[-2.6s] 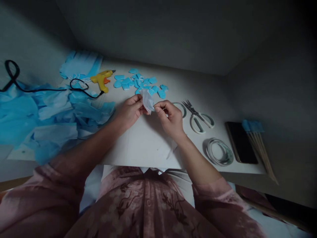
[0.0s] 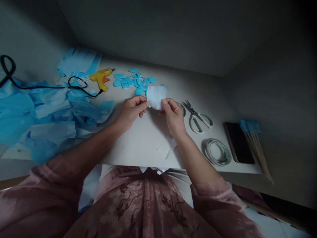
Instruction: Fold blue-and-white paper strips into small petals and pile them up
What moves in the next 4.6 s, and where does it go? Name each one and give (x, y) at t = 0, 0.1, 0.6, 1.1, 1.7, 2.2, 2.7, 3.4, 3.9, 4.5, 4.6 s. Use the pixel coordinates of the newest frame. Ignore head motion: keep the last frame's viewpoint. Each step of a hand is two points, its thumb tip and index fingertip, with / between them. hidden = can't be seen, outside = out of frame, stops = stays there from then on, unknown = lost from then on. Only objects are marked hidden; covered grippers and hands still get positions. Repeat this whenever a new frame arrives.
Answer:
blue-and-white paper piece: (157, 97) (156, 97) (155, 99) (156, 97) (157, 106) (158, 105) (157, 105) (153, 107) (162, 99) (157, 101) (157, 102)
left hand: (150, 103)/(147, 104) (149, 102)/(146, 104) (150, 102)/(147, 103) (148, 101)/(147, 100) (152, 105)/(150, 103) (151, 102)/(151, 98) (156, 103)/(156, 102) (154, 104)/(151, 106) (155, 105)/(154, 109) (156, 112)/(150, 116) (156, 112)/(149, 116)
right hand: (162, 99)/(160, 106) (162, 99)/(161, 105) (158, 103)/(158, 102) (157, 104)/(159, 102) (163, 99)/(164, 102) (162, 100)/(163, 103) (158, 102)/(157, 104) (160, 100)/(159, 109) (171, 94)/(167, 102) (165, 99)/(163, 105) (166, 99)/(163, 105)

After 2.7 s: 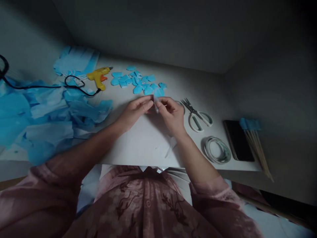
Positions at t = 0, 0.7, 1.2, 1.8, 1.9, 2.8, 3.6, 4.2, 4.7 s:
blue-and-white paper piece: (156, 104) (151, 106) (160, 97) (155, 100) (156, 101) (159, 98) (155, 100) (151, 109) (153, 108)
left hand: (154, 102)/(155, 101) (153, 102)/(150, 105) (153, 104)/(153, 108) (155, 111)/(149, 114) (154, 111)/(148, 114) (147, 101)/(146, 105) (152, 112)/(153, 113) (151, 105)/(148, 106) (152, 104)/(148, 106)
right hand: (157, 101)/(155, 102) (159, 98)/(158, 107) (170, 92)/(166, 100) (163, 97)/(161, 104) (164, 97)/(162, 103) (170, 94)/(166, 100) (163, 96)/(160, 103) (161, 98)/(155, 91) (155, 103)/(155, 92)

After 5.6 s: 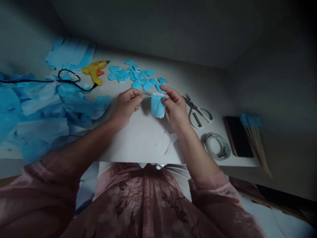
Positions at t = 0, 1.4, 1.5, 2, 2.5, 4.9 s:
left hand: (142, 99)/(141, 99) (139, 96)/(137, 101) (143, 96)/(140, 106) unknown
right hand: (159, 98)/(159, 87) (164, 96)/(161, 92) (164, 96)/(160, 92) (161, 97)/(159, 93) stops

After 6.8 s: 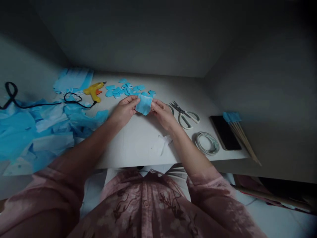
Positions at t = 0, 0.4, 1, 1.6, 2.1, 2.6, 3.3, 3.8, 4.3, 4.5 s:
blue-and-white paper piece: (144, 104) (145, 106) (150, 100) (140, 99) (140, 101) (143, 103) stops
left hand: (142, 98)/(139, 100) (141, 100)/(140, 102) (144, 99)/(147, 103) (139, 102)/(138, 96) (140, 102)/(139, 95) (143, 103)/(142, 100) (143, 102)/(142, 101) (145, 105)/(142, 101) (144, 107)/(144, 100) (143, 105)/(142, 98)
right hand: (151, 101)/(147, 101) (149, 104)/(150, 106) (149, 104)/(149, 105) (154, 104)/(151, 101) (146, 111)/(142, 108) (151, 107)/(148, 105) (149, 105)/(150, 105) (149, 104)/(150, 98) (147, 106)/(151, 92) (147, 106)/(149, 95)

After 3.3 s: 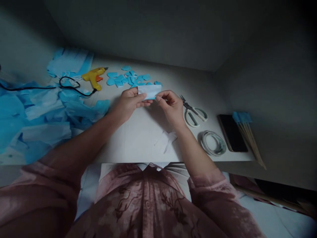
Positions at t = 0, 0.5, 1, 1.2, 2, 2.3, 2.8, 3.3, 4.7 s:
blue-and-white paper piece: (150, 92) (150, 92) (150, 94) (151, 93) (152, 92) (157, 89) (157, 88) (156, 87) (154, 91)
yellow hot glue gun: (94, 77) (94, 77) (94, 77) (94, 77) (94, 77) (94, 77) (97, 74) (66, 7) (84, 74)
left hand: (150, 93)/(149, 92) (152, 97)/(149, 92) (150, 99)/(150, 91) (149, 97)/(149, 88) (152, 95)/(151, 102) (139, 99)/(142, 96) (105, 83)/(93, 74) (66, 33)/(71, 30) (83, 72)/(78, 79)
right hand: (156, 97)/(156, 97) (156, 96)/(157, 90) (153, 98)/(158, 82) (153, 99)/(156, 85) (154, 98)/(155, 88) (158, 95)/(159, 86) (158, 95)/(160, 87) (159, 95)/(159, 87) (157, 97)/(157, 94)

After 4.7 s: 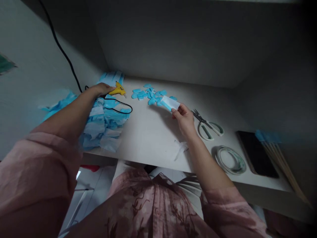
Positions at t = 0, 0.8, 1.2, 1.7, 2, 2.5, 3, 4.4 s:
blue-and-white paper piece: (169, 104) (171, 103) (171, 103) (164, 107) (166, 108) (162, 109) (161, 109) (162, 116)
left hand: (117, 88)/(113, 93) (115, 112)/(114, 108) (128, 103)/(132, 99) (166, 108)/(163, 112) (166, 109)/(164, 114) (162, 110)/(162, 112) (162, 112)/(163, 114) (163, 119)/(161, 125)
right hand: (171, 109)/(172, 107) (172, 108)/(173, 106) (173, 107)/(173, 105) (166, 112)/(167, 107) (169, 108)/(169, 105) (167, 110)/(166, 108) stops

